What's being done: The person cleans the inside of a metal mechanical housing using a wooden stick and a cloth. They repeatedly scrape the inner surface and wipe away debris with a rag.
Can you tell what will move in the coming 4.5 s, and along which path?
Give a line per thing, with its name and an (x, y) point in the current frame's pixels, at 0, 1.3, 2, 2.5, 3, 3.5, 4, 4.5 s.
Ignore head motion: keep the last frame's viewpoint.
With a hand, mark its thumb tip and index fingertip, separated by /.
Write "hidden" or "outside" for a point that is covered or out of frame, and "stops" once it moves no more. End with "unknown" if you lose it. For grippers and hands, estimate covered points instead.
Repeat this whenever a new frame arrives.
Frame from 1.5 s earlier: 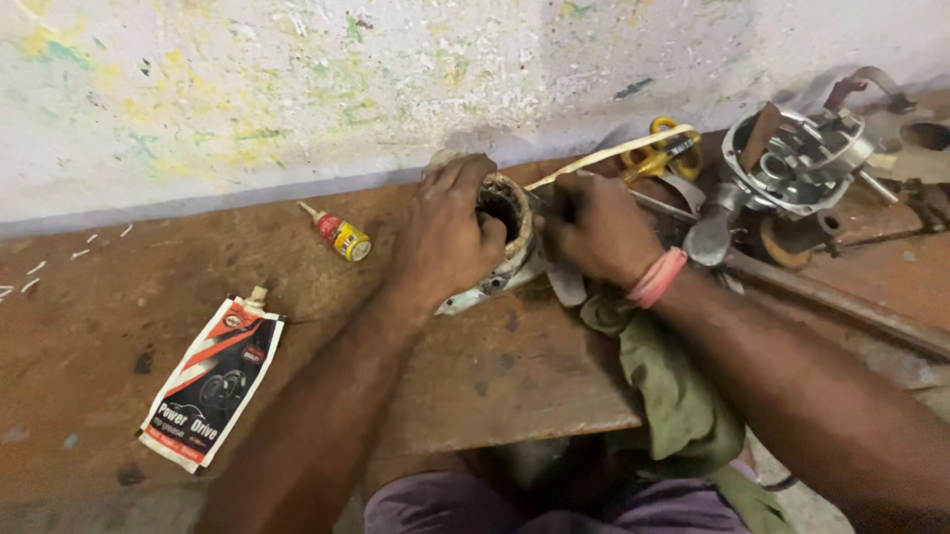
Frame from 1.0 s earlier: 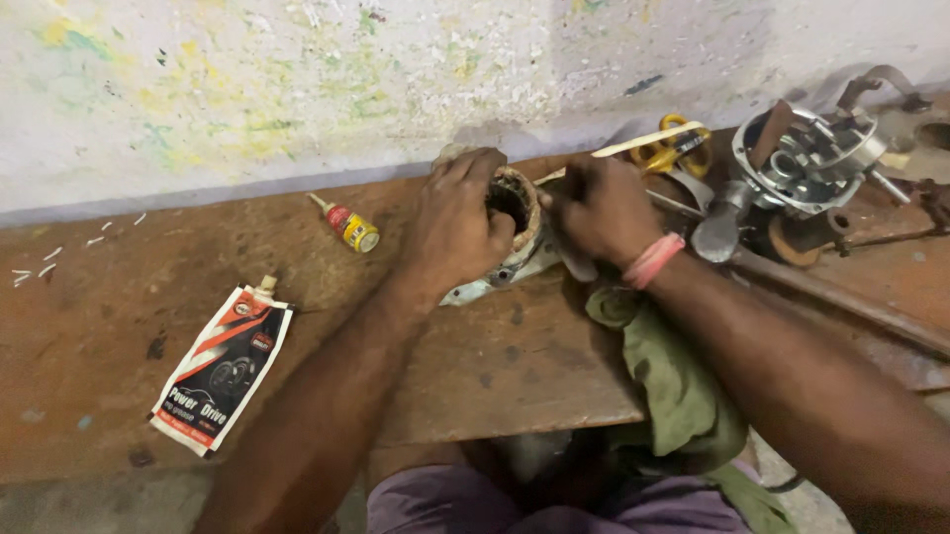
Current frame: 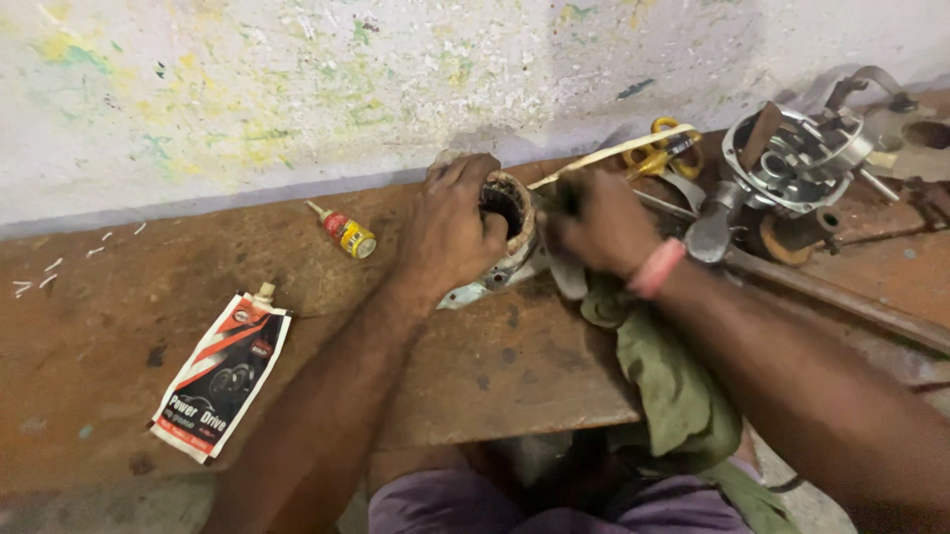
flat gray scraper strip: (568, 277) (574, 270) (569, 272) (573, 262) (563, 249) (564, 261) (573, 272) (577, 262)
right hand: (544, 212)/(560, 202) (541, 203)/(547, 184) (546, 210)/(564, 206) (540, 199)/(562, 196) (531, 185)/(548, 179) (535, 199)/(555, 192) (547, 212)/(560, 202) (546, 202)/(563, 195)

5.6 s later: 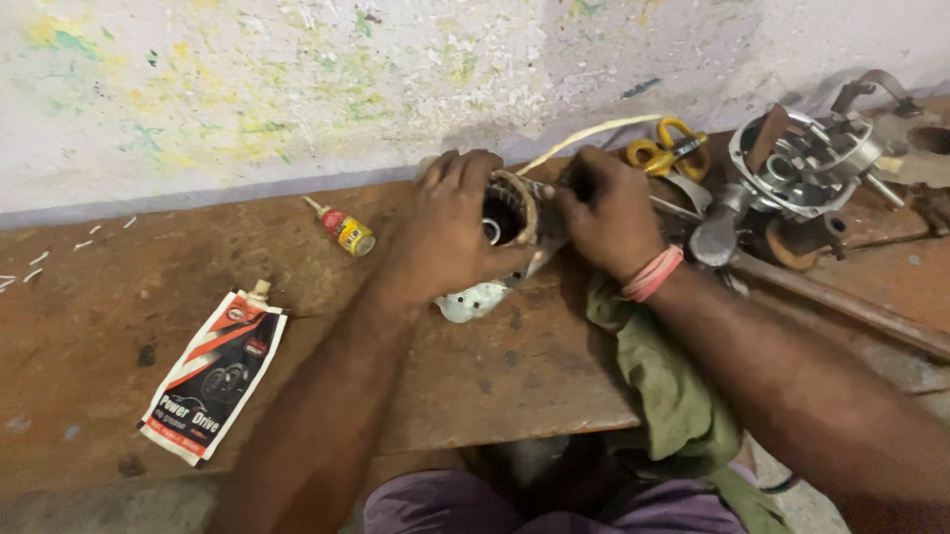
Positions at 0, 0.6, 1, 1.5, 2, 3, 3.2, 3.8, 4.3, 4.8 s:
flat gray scraper strip: (552, 231) hidden hidden hidden hidden hidden hidden hidden hidden (580, 233)
right hand: (549, 191)/(572, 184) (544, 188)/(561, 185) (552, 189)/(564, 183) (544, 195)/(564, 191) (549, 183)/(564, 182) (552, 191)/(565, 190) (555, 189)/(570, 188) (549, 191)/(562, 189) (548, 185)/(564, 184) (560, 156)/(577, 164)

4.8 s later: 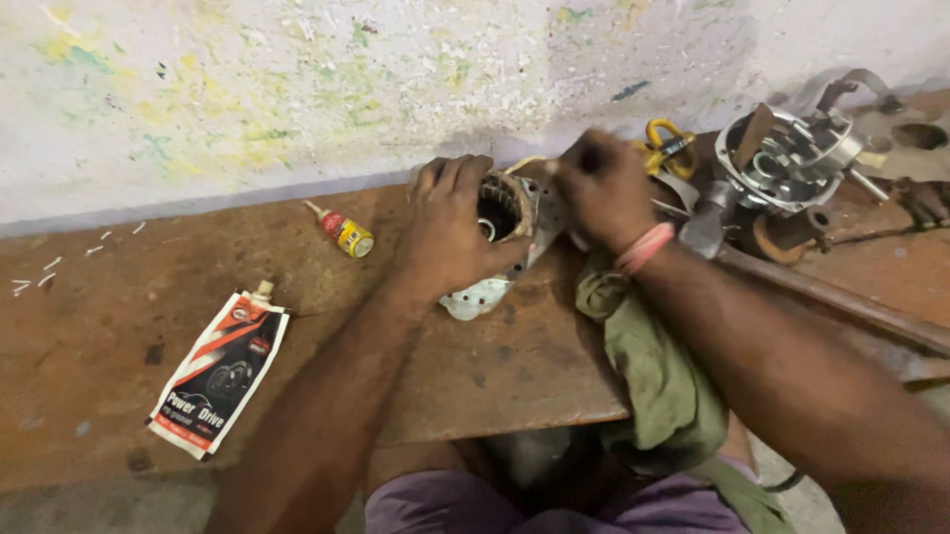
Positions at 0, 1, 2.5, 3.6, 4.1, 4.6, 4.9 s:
yellow and black screwdriver: (653, 159) (653, 159) (653, 159) (640, 165) (679, 146) (594, 158) (609, 121)
flat gray scraper strip: (574, 234) hidden hidden (623, 253) stops
left hand: (526, 246)/(488, 160) (529, 254)/(497, 161) (521, 255)/(501, 162) (517, 257)/(496, 164) (521, 216)/(493, 152) (504, 182)/(496, 126) (459, 155)/(465, 149)
right hand: (554, 160)/(571, 168) (541, 187)/(559, 182) (533, 185)/(547, 177) (625, 169)/(615, 158) (679, 136)/(682, 129) (609, 168)/(604, 146) (692, 136)/(692, 95)

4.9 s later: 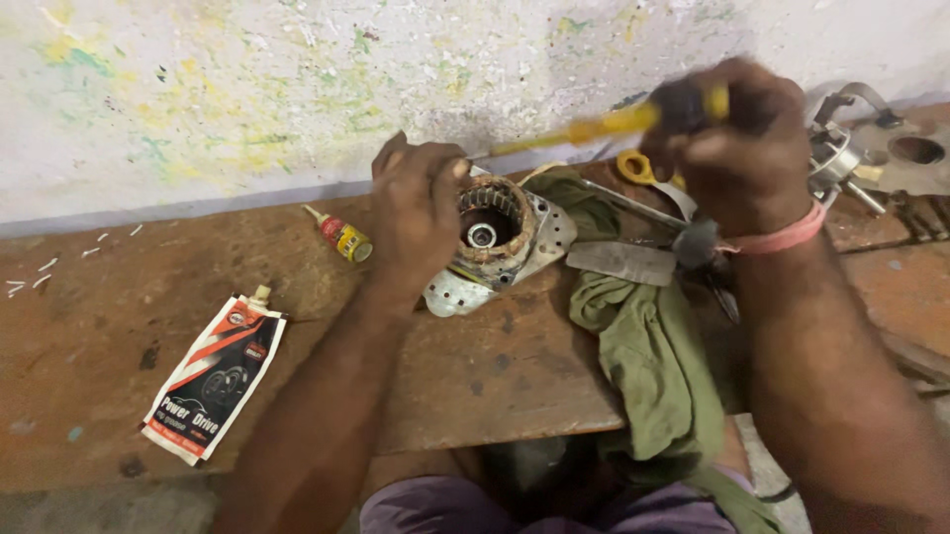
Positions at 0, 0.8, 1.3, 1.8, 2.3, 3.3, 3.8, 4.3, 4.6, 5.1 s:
yellow and black screwdriver: (601, 128) (611, 214) (613, 247) (607, 241) (613, 238) (607, 239) (638, 220) (624, 230) (616, 242) (620, 235)
left hand: (455, 159)/(461, 154) (522, 245)/(474, 160) (510, 260)/(487, 171) stops
right hand: (683, 143)/(684, 103) (558, 220)/(557, 205) (559, 236)/(564, 215) (552, 236)/(562, 218) (550, 231)/(566, 218) (548, 231)/(565, 218) (551, 206)/(566, 197) (554, 231)/(573, 218) (554, 239)/(559, 223) (556, 237)/(555, 222)

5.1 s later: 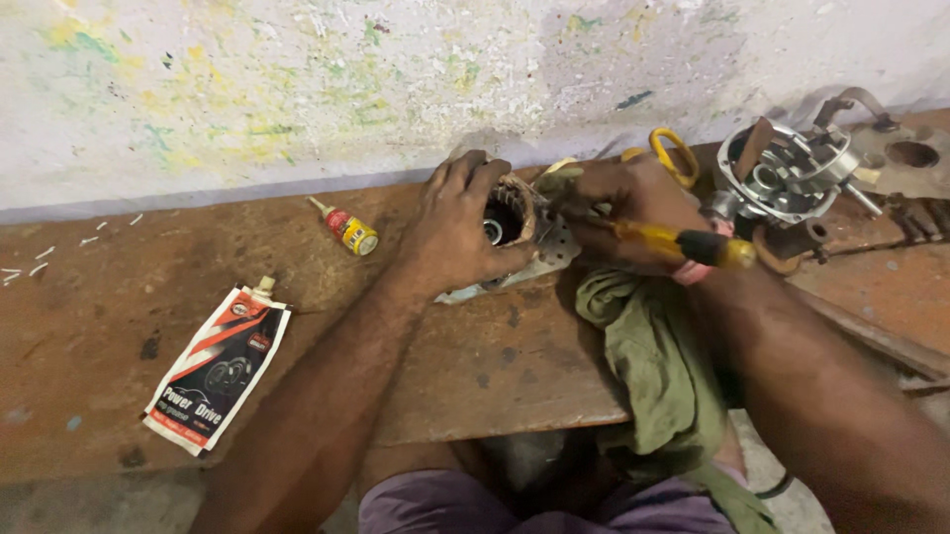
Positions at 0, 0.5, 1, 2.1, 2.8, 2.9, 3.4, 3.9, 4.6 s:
yellow and black screwdriver: (634, 231) (633, 231) (635, 231) (635, 230) (624, 232) (618, 232) (690, 169) (678, 187) (634, 210)
left hand: (526, 255)/(502, 162) (527, 255)/(503, 162) (527, 252)/(504, 160) (529, 252)/(503, 160) (530, 255)/(505, 162) (529, 255)/(503, 162) (533, 233)/(502, 161) (490, 180)/(477, 170) (474, 201)/(458, 170)
right hand: (569, 232)/(569, 217) (568, 239)/(570, 226) (568, 228)/(578, 218) (566, 223)/(571, 210) (562, 222)/(565, 208) (562, 222)/(566, 206) (597, 158)/(603, 156) (582, 189)/(591, 190) (569, 207)/(565, 200)

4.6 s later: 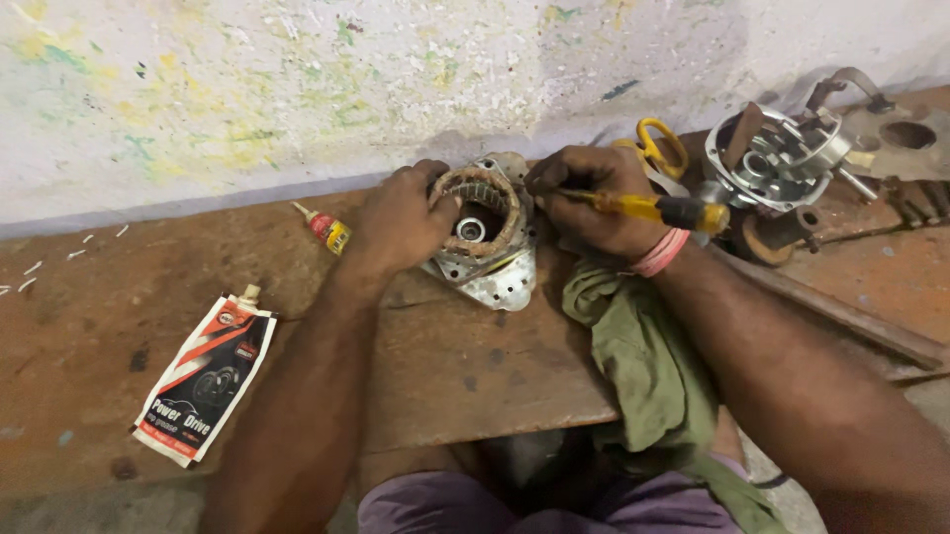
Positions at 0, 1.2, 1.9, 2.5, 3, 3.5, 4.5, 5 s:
yellow and black screwdriver: (616, 203) (582, 275) (573, 284) (685, 210) (648, 160) (593, 160) stops
flat gray scraper strip: (598, 251) (598, 251) (598, 251) (598, 251) (598, 251) (576, 250) hidden hidden
left hand: (456, 200)/(441, 169) (507, 236)/(462, 148) (510, 237)/(465, 150) (509, 236)/(465, 151) (503, 242)/(465, 150) (505, 251)/(468, 152) (519, 246)/(465, 149) (518, 246)/(469, 148)
right hand: (551, 203)/(546, 196) (548, 245)/(548, 230) (541, 247)/(546, 234) (604, 169)/(607, 165) (653, 177)/(659, 146) (584, 255)/(568, 220) (532, 190)/(549, 182) (541, 191)/(552, 187)

